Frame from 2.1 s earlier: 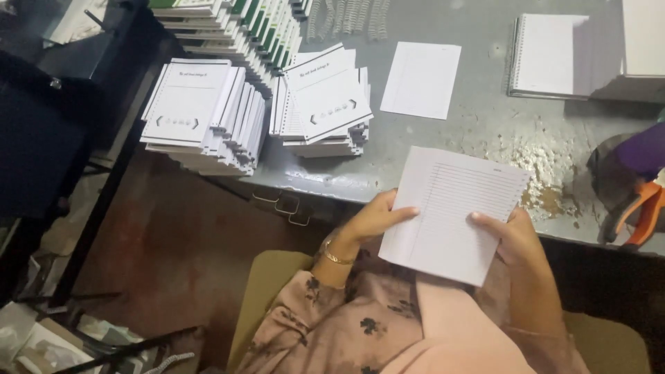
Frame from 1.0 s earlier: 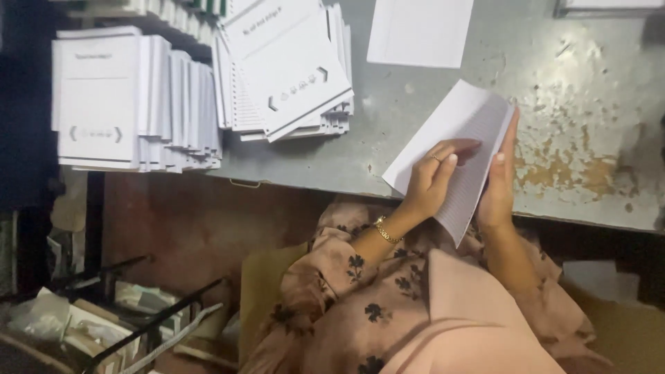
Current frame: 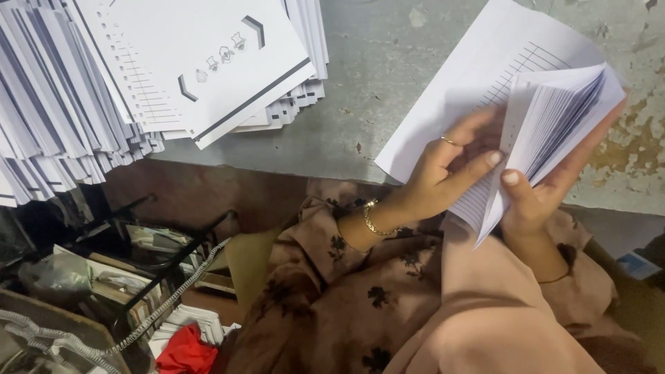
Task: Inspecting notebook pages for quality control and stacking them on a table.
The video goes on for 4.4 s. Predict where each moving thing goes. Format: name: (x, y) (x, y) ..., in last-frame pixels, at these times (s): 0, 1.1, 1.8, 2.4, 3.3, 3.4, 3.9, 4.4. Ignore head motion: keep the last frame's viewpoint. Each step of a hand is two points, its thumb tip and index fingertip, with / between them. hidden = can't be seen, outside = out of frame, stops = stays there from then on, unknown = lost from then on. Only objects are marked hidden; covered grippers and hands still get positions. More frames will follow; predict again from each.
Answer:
punched notebook page block with printed title page: (519, 114) (522, 119) (522, 118) (523, 119) (521, 118) (521, 119) (520, 125) (527, 136)
left hand: (495, 158)/(501, 114) (498, 166)/(506, 141) (498, 156)/(509, 129) (503, 163)/(510, 140) (504, 163)/(511, 138) (504, 162)/(511, 138) (500, 149)/(500, 106) (502, 149)/(501, 113)
right hand: (512, 169)/(621, 109) (509, 168)/(619, 109) (509, 170)/(621, 109) (510, 170)/(623, 111) (507, 171)/(621, 112) (508, 170)/(620, 112) (514, 161)/(629, 102) (541, 118)/(618, 74)

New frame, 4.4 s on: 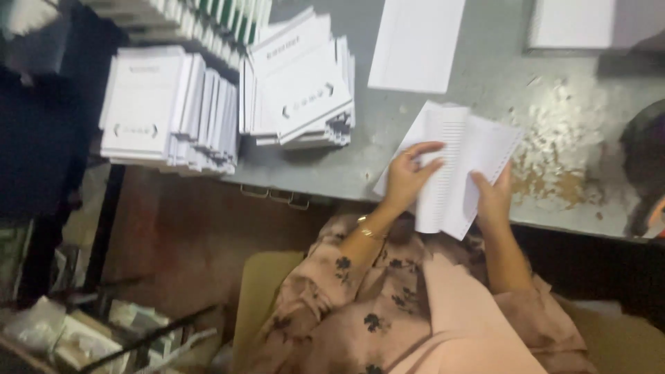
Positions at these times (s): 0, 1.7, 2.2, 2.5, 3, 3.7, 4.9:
punched notebook page block with printed title page: (462, 169) (383, 171) (409, 186) (442, 191) (455, 183) (452, 172) (587, 149)
thin bunch of loose lined sheets: (439, 171) (411, 58) stops
left hand: (443, 159)/(440, 141) (419, 251)/(390, 196) (376, 211)/(369, 187) (405, 209)/(405, 193) (436, 198)/(425, 158) (432, 175)/(418, 161) (376, 159)/(372, 141)
right hand: (473, 170)/(507, 149) (424, 216)/(454, 177) (444, 198)/(472, 170) (453, 198)/(465, 195) (451, 201)/(480, 160) (469, 186)/(475, 166) (614, 181)/(618, 169)

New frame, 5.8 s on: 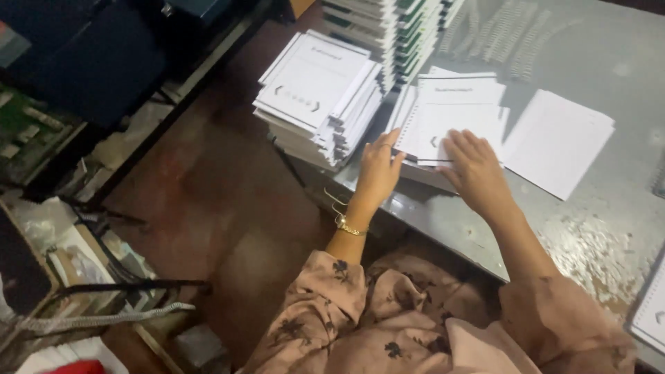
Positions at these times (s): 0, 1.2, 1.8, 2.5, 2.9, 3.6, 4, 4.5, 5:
punched notebook page block with printed title page: (455, 117) (451, 116) (516, 240) (579, 293) (576, 265) (585, 264) (592, 256) (559, 273) (551, 268)
left hand: (404, 154)/(399, 129) (385, 128)/(420, 138) (503, 221)/(493, 224) (558, 264)/(522, 224) (537, 256)/(537, 237) (551, 263)/(551, 248) (567, 263)/(557, 247) (543, 264)/(533, 244) (568, 243)/(569, 223)
right hand: (437, 169)/(442, 139) (471, 145)/(471, 133) (507, 314)/(538, 281) (611, 327)/(616, 293) (590, 292)/(613, 271) (588, 280)/(595, 293) (590, 282)/(600, 285) (565, 282)/(581, 290) (571, 274)/(583, 277)

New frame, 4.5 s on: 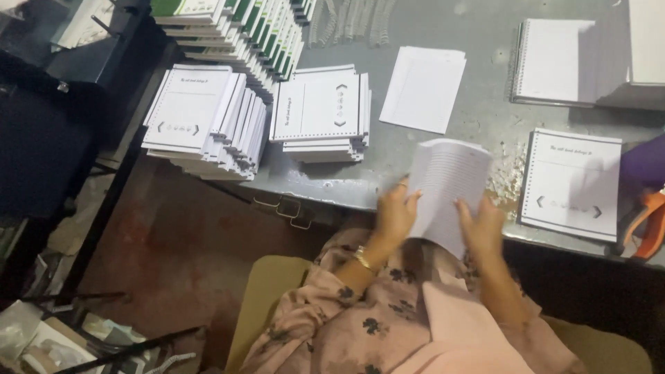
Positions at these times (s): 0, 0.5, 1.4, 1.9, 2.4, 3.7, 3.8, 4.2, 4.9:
punched notebook page block with printed title page: (447, 194) (446, 192) (444, 170) stops
left hand: (423, 192)/(412, 178) (441, 167)/(437, 149) (440, 169)/(449, 163) (440, 176)/(447, 167) (437, 173)/(444, 167) (437, 175)/(441, 164) (439, 178)/(445, 172) stops
right hand: (454, 200)/(470, 202) (463, 192)/(476, 191) (444, 180)/(475, 158) stops

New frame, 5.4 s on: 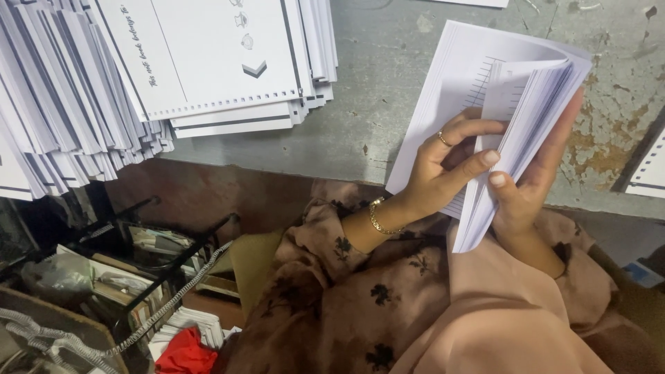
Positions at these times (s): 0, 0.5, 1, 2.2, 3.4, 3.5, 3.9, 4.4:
punched notebook page block with printed title page: (503, 131) (501, 131) (503, 140) outside (465, 198) (453, 179) (470, 223) (501, 151)
thin bunch of loose lined sheets: hidden hidden hidden (435, 64) outside stops
left hand: (493, 155)/(498, 129) (490, 154)/(498, 129) (490, 147)/(493, 105) (297, 184)/(221, 77) (458, 193)/(449, 153) (421, 162)/(410, 138) (392, 240)/(398, 214) (442, 197)/(428, 157)
right hand: (494, 165)/(579, 97) (493, 167)/(578, 98) (500, 166)/(584, 98) outside (429, 248)/(436, 232) (401, 258)/(397, 240) (495, 237)/(555, 167) (511, 159)/(575, 112)

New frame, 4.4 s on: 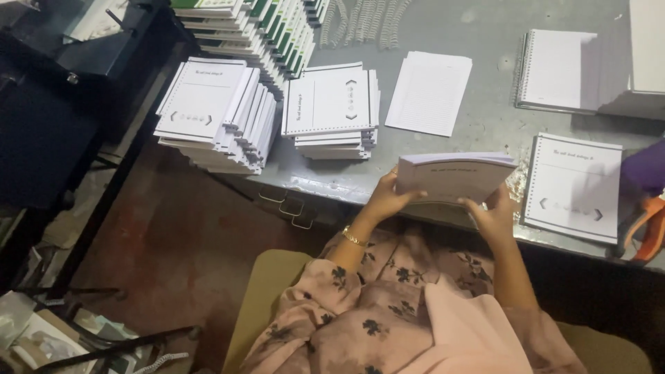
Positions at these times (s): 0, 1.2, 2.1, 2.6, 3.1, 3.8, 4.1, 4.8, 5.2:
punched notebook page block with printed title page: (455, 182) (461, 184) (439, 160) (260, 127) (205, 81) (200, 90) stops
left hand: (428, 193)/(421, 173) (424, 187)/(424, 176) (399, 178)/(402, 181) (260, 161)/(265, 154) (187, 149)/(170, 137) (207, 146)/(189, 134) (205, 147)/(189, 138) (484, 223)/(487, 204) (519, 235)/(528, 212)
right hand: (463, 202)/(485, 174) (474, 209)/(487, 194) (450, 193)/(460, 185) (317, 147)/(325, 140) (259, 74)/(273, 76) (238, 77)/(248, 76) (267, 65)/(272, 62) (608, 225)/(624, 208) (602, 213)/(642, 204)

